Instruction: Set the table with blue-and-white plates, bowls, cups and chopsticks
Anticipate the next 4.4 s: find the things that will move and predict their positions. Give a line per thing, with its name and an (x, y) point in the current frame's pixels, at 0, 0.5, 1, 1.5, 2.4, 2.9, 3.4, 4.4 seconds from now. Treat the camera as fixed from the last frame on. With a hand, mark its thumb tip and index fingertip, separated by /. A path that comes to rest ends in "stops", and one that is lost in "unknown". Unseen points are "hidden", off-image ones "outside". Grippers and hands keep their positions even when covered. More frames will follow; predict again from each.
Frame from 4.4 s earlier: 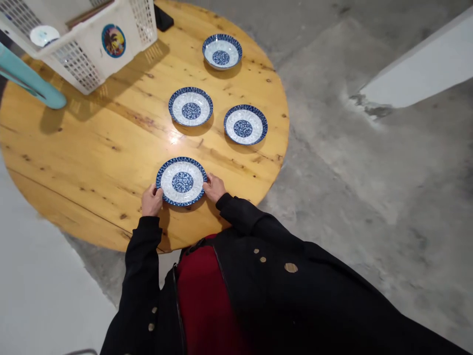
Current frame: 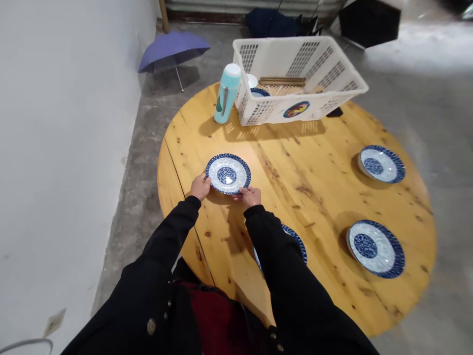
blue-and-white plate: (228, 175) (223, 170) (218, 164) (223, 160) (225, 158) (224, 158) (221, 157) (217, 163)
left hand: (208, 178)/(211, 181) (204, 174)/(206, 178) (200, 169)/(200, 173) (204, 166)/(204, 168) (205, 167)/(207, 166) (201, 166)/(202, 170) (197, 172)/(200, 174) (202, 170)/(200, 175)
right hand: (237, 189)/(241, 190) (230, 186)/(232, 186) (227, 180)/(227, 180) (215, 203)/(216, 199) (280, 274)/(277, 278) (288, 275)/(283, 280) (288, 265)/(285, 274) unknown

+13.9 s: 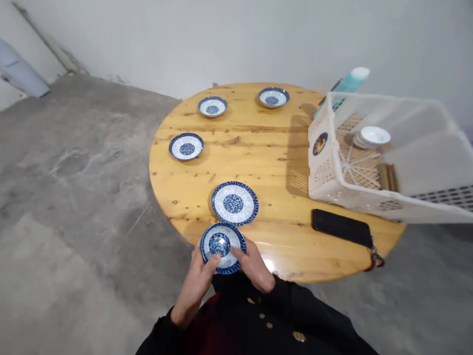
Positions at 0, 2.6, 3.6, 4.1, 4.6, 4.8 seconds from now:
small blue-and-white bowl: (222, 247) (246, 131) (259, 131) (243, 198) (242, 204) (242, 204)
stack of blue-and-white bowls: (222, 252) (241, 128) stops
left hand: (219, 254)/(214, 241) (236, 117)/(235, 118) (243, 115)/(252, 114) (231, 177)/(241, 180) (232, 182)/(238, 186) (233, 184)/(236, 189)
right hand: (231, 248)/(225, 238) (251, 128)/(252, 137) unknown

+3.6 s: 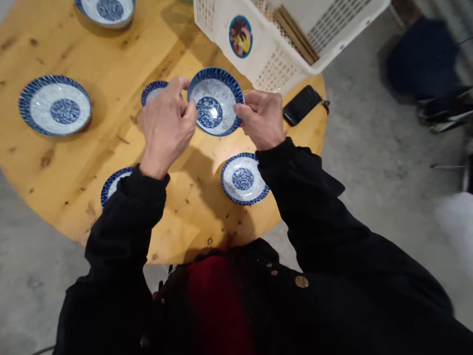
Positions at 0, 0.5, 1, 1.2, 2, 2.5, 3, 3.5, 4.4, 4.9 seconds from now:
small blue-and-white bowl: (215, 102) (252, 173) (254, 177) (255, 178) (252, 177) (248, 181) stops
small blue-and-white bowl: (154, 94) (154, 94) (154, 94) (154, 94) (154, 94) (154, 94) (154, 94) (154, 94) (159, 104) (162, 110)
left hand: (189, 104)/(191, 89) (239, 176)/(241, 165) (239, 177)/(242, 171) (240, 177)/(243, 175) (241, 176)/(240, 174) (228, 215)/(225, 209) (208, 258)/(208, 244) (111, 314)/(124, 293) (76, 180)/(91, 169) (138, 120)/(141, 106)

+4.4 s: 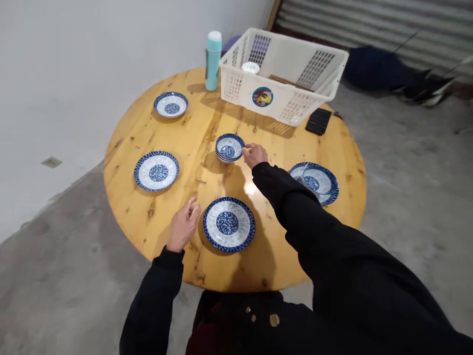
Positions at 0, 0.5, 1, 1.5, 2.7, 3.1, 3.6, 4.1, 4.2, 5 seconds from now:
small blue-and-white bowl: (230, 146) (230, 147) (242, 137) (236, 220) (227, 223) stops
left hand: (198, 208)/(198, 200) (220, 157)/(215, 149) (225, 154)/(224, 142) (213, 234)/(221, 215) (199, 223)/(207, 216) (186, 223)/(194, 214) (172, 201)/(182, 196) (202, 154)/(206, 149) (212, 150)/(214, 145) (208, 156)/(209, 139)

